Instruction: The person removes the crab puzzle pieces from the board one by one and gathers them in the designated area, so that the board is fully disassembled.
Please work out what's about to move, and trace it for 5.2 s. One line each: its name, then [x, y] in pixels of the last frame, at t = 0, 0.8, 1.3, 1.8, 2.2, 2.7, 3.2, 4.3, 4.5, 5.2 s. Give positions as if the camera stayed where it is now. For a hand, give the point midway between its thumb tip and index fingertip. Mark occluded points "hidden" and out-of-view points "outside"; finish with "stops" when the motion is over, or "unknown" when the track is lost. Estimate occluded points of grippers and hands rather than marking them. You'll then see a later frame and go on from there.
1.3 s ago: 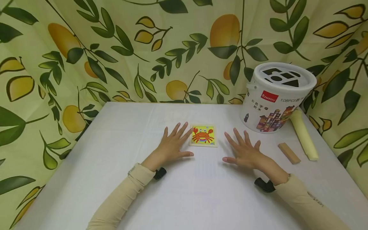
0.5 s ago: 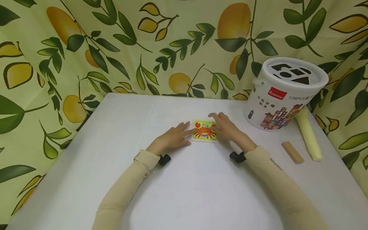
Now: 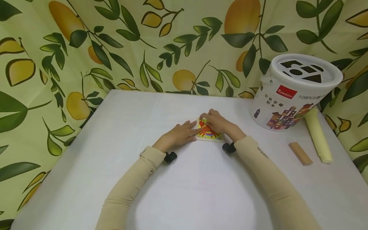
puzzle piece with crab's left claw: [202, 124] [202, 123] [202, 123] [202, 123] [202, 122] [202, 123] [202, 123] [202, 122] [202, 121] [218, 119]
right hand: [205, 122] [205, 120] [204, 122] [202, 122] [203, 121] [203, 122] [202, 123] [202, 122] [202, 122] [221, 115]

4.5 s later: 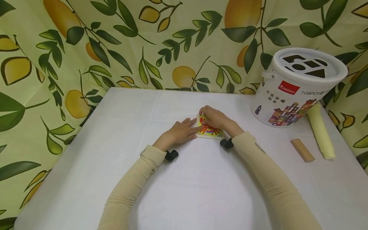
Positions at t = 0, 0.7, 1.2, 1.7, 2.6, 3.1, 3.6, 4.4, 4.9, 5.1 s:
puzzle piece with crab's left claw: [202, 119] [219, 117] [233, 126] hidden hidden hidden [234, 127] stops
puzzle piece with crab's eyes: hidden [210, 120] [210, 120] [210, 120] [210, 119] [210, 120] [235, 120] [243, 127] hidden hidden
right hand: [202, 119] [222, 112] [235, 121] [218, 118] [209, 121] [212, 117] [238, 116] [246, 124] [219, 124] [219, 125]

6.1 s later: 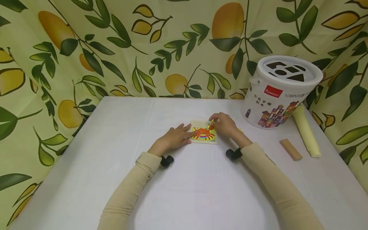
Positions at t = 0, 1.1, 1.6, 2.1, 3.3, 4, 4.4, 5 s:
puzzle piece with crab's right claw: [212, 125] [250, 134] stops
puzzle piece with crab's left side: [196, 132] [196, 132] [196, 132] [196, 132] [197, 131] [197, 130] [200, 129] [225, 137]
right hand: [213, 123] [255, 130] [245, 128] [203, 127] [199, 129] [199, 128] [202, 125] [230, 133]

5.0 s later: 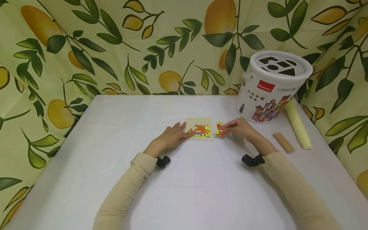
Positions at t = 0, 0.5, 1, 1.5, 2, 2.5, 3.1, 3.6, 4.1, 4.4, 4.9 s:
puzzle piece with crab's orange body: [200, 128] [200, 128] [200, 128] [199, 127] [199, 126] [199, 126] [231, 134] [231, 136] hidden hidden hidden
right hand: [224, 129] [224, 134] [204, 125] [199, 127] [199, 126] [202, 124] [237, 130] [230, 130] [205, 128] [205, 129] [214, 123]

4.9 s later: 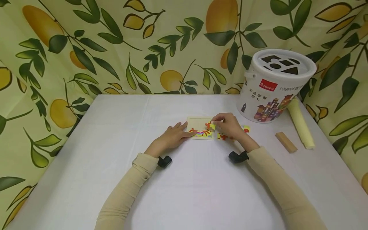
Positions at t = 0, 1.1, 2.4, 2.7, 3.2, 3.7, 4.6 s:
puzzle piece with crab's right side: [210, 127] [247, 140] stops
puzzle piece with crab's left legs: [193, 132] [193, 132] [210, 135] [221, 149] stops
puzzle piece with crab's striped belly: [200, 134] [200, 134] [200, 134] [200, 134] [200, 134] [199, 132] [237, 149]

